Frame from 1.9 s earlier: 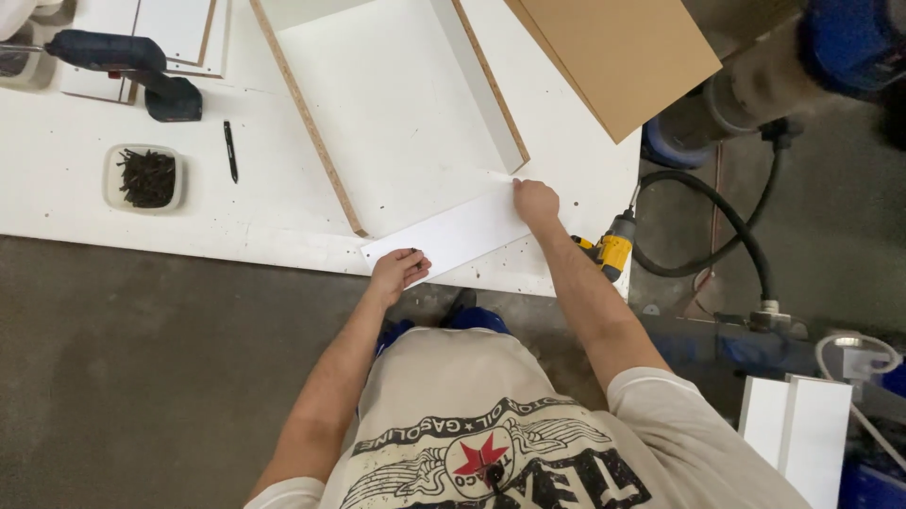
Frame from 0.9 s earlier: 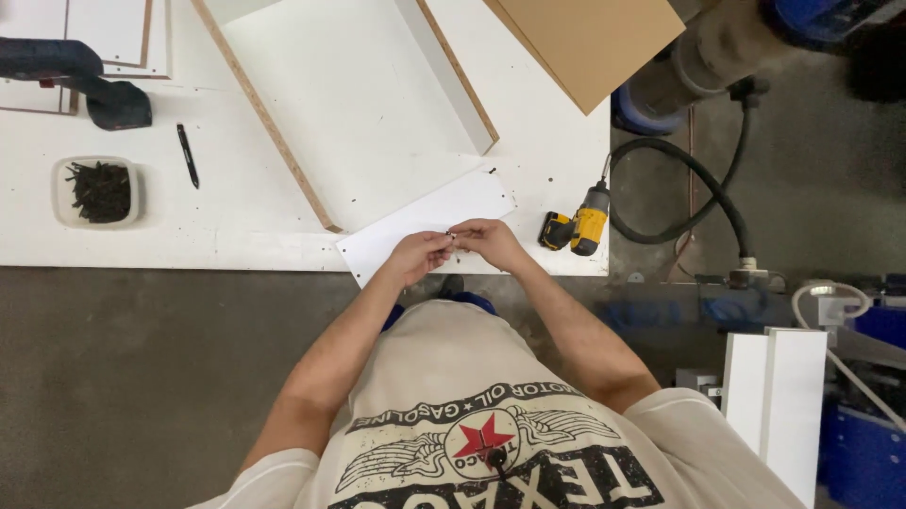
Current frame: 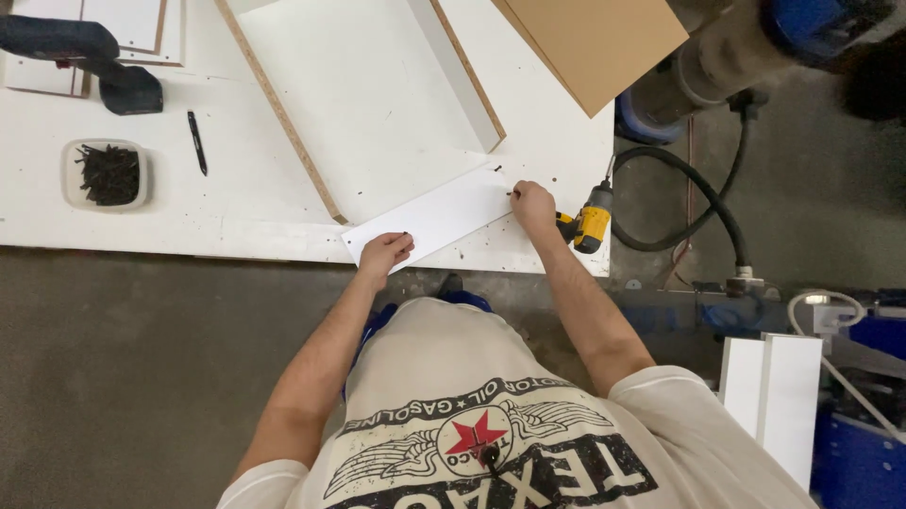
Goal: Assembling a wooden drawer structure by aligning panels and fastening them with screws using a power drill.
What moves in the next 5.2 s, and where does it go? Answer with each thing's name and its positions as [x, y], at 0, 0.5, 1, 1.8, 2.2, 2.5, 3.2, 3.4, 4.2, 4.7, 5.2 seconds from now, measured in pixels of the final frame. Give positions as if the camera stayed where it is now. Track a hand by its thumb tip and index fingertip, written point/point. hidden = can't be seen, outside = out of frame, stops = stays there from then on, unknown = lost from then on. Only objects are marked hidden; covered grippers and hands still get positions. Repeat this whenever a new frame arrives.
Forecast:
black screw: hidden hidden hidden [361, 268] [361, 254] [361, 244] [350, 241] [352, 237] [348, 245] stops
black screw: hidden hidden hidden hidden [352, 269] [358, 272] [379, 270] [381, 268] [365, 271] [364, 273] hidden
left hand: [413, 235]/[407, 236] [413, 233]/[408, 235] [410, 231]/[407, 233] [370, 276]/[367, 268] [355, 275]/[352, 270] [361, 282]/[358, 275] [377, 273]/[372, 262] [376, 272]/[370, 255] [373, 281]/[365, 280] [373, 276]/[369, 275] [371, 275]/[371, 274]
right hand: [516, 196]/[515, 194] [510, 185]/[519, 192] [509, 181]/[517, 196] [365, 271]/[362, 265] [367, 285]/[367, 276] [370, 247]/[358, 239] [348, 243]/[363, 237] [352, 243]/[365, 237] [369, 272]/[368, 268] [356, 277]/[372, 262] [355, 270]/[373, 268]

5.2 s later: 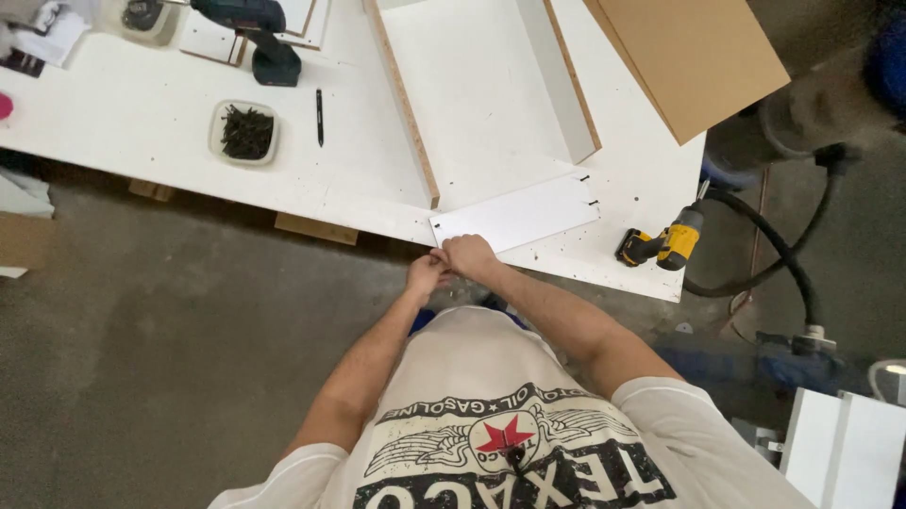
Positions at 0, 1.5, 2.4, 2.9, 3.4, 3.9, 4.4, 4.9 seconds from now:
white drawer panel: [515, 216] [546, 208] [533, 183] [535, 170] [526, 163] stops
black screw: [583, 178] [625, 180] [611, 169] [606, 164] hidden hidden hidden hidden
black screw: [593, 202] [611, 184] [595, 177] [589, 173] [582, 163] stops
black screw: [436, 225] hidden [460, 225] [455, 209] [440, 200] stops
left hand: [451, 259]/[448, 260] [469, 254]/[468, 243] [440, 218]/[458, 187] [428, 202]/[474, 194] [427, 189]/[456, 195] [422, 184]/[460, 192] [427, 190]/[469, 195] [427, 191]/[465, 196]
right hand: [438, 251]/[452, 254] [551, 198]/[553, 205] [541, 164]/[551, 188] [497, 179]/[514, 191] [411, 195]/[462, 191] [428, 196]/[462, 197] stops

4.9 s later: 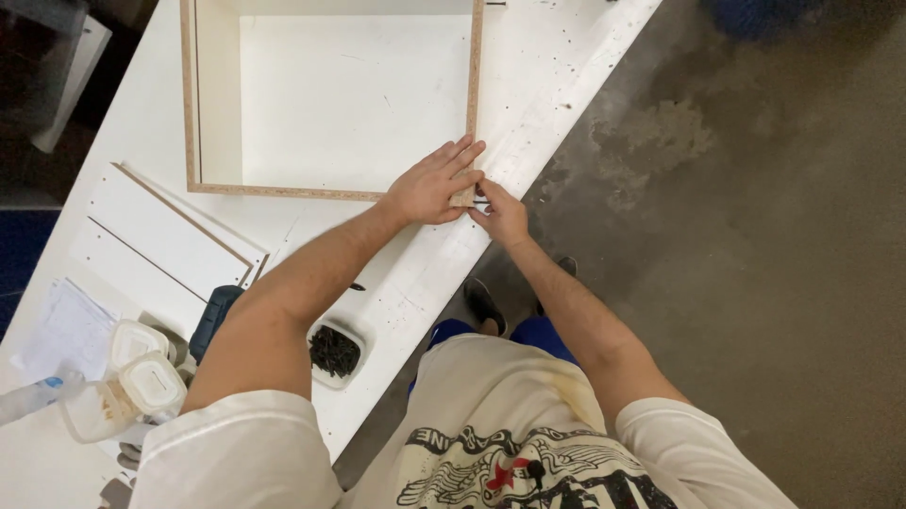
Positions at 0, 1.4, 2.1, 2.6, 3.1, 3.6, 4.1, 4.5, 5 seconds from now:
white drawer panel: [474, 79] [472, 83] [471, 82] [474, 89] [470, 97] [470, 107] stops
yellow and black cordless drill: outside outside outside outside [624, 21] [593, 217] [588, 216] [588, 212] [583, 208]
left hand: [463, 210]/[488, 172] [461, 211]/[484, 174] [460, 212]/[481, 179] [462, 221]/[474, 193] stops
right hand: [467, 207]/[476, 173] [469, 205]/[479, 174] [468, 207]/[478, 173] [617, 31]/outside [590, 35]/[606, 25] [561, 240]/[573, 247] [553, 235]/[567, 251] [554, 233]/[575, 255] [547, 229]/[564, 246]

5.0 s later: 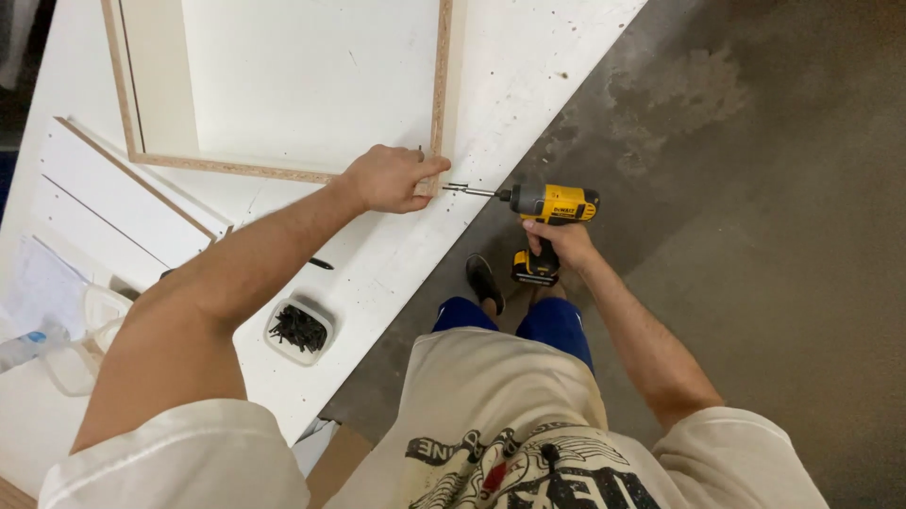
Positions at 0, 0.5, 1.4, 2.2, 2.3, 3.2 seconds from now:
white drawer panel: [442, 71] [442, 73] [440, 72] [448, 45] [451, 41] [456, 39]
yellow and black cordless drill: [555, 206] [552, 204] [538, 205] [575, 200] [595, 126] outside
left hand: [424, 198]/[444, 168] [426, 197]/[441, 170] [426, 198]/[441, 169] [439, 193]/[420, 156] [442, 196]/[422, 165] [455, 182]/[433, 169]
right hand: [519, 220]/[535, 241] [517, 217]/[534, 245] [503, 220]/[519, 247] [548, 204]/[558, 192] [566, 141]/[572, 129] outside

